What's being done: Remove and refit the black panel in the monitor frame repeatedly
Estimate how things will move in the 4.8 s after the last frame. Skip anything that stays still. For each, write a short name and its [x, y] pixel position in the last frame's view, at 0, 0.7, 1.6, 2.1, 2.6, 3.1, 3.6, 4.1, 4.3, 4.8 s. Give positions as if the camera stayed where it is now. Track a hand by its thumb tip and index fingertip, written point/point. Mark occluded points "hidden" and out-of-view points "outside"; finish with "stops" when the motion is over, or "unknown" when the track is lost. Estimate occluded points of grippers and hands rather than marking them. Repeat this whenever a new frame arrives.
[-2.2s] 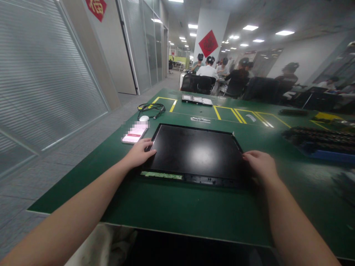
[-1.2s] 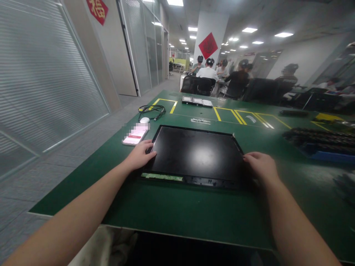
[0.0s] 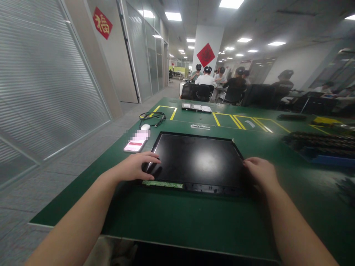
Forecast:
left hand: [154, 178]/[161, 164] [154, 177]/[161, 164] [152, 177]/[157, 168] [158, 161]/[157, 156] [154, 158]/[157, 155] [154, 157]/[157, 152] [147, 154]/[151, 150] [151, 158]/[152, 155] [151, 159]/[153, 157] [151, 151]/[153, 148]

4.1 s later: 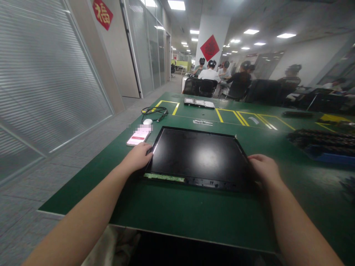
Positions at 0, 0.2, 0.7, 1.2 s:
left hand: [153, 152]/[154, 150] [153, 153]/[155, 151] [153, 146]/[155, 142] [153, 143]/[154, 137]

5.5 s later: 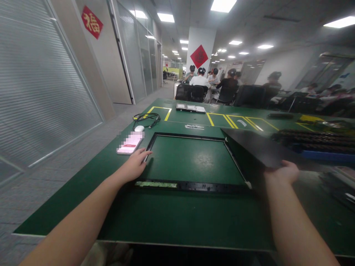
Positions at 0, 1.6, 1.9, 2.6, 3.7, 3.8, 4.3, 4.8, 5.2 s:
black display panel: hidden hidden [262, 150] [255, 144] [186, 152] [183, 148] [179, 149] [185, 151] [187, 151]
left hand: [146, 162]/[151, 153] [147, 164]/[153, 157] [148, 164]/[153, 157] [151, 160]/[152, 154] [138, 145]/[143, 138] [137, 144]/[141, 137] [137, 145]/[140, 136] [146, 149]/[149, 140] [149, 151]/[151, 142]

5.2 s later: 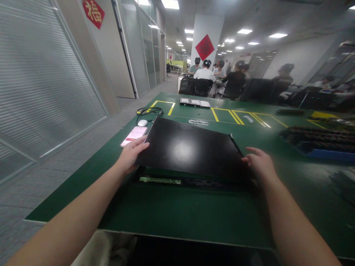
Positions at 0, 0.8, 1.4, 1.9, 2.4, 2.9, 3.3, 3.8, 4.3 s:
right hand: [247, 157]/[246, 149] [247, 157]/[245, 150] [246, 157]/[243, 153] [244, 157]/[241, 156] [243, 157]/[241, 156] [247, 156]/[245, 151] [241, 160]/[237, 157] [244, 162]/[238, 157] [245, 164]/[238, 157]

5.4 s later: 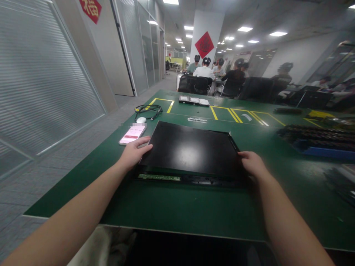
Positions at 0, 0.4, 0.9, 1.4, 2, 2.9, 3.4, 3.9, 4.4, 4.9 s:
left hand: [155, 146]/[153, 140] [156, 150]/[154, 146] [154, 151]/[154, 149] [154, 152]/[153, 148] [154, 152]/[152, 148] [158, 166]/[161, 155] [154, 172]/[163, 158] [154, 171]/[163, 160] [157, 165]/[161, 152] [150, 151]/[154, 148]

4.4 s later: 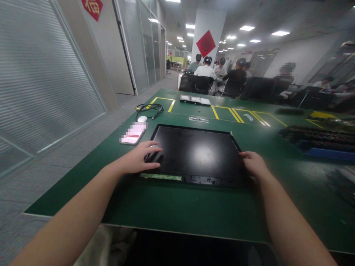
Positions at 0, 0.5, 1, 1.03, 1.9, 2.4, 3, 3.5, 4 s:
left hand: [158, 164]/[161, 151] [151, 150]/[155, 147] [148, 150]/[154, 144] [148, 150]/[154, 144] [149, 150]/[154, 144] [156, 153]/[157, 145] [156, 152]/[156, 145] [150, 149]/[156, 145] [150, 145]/[153, 137]

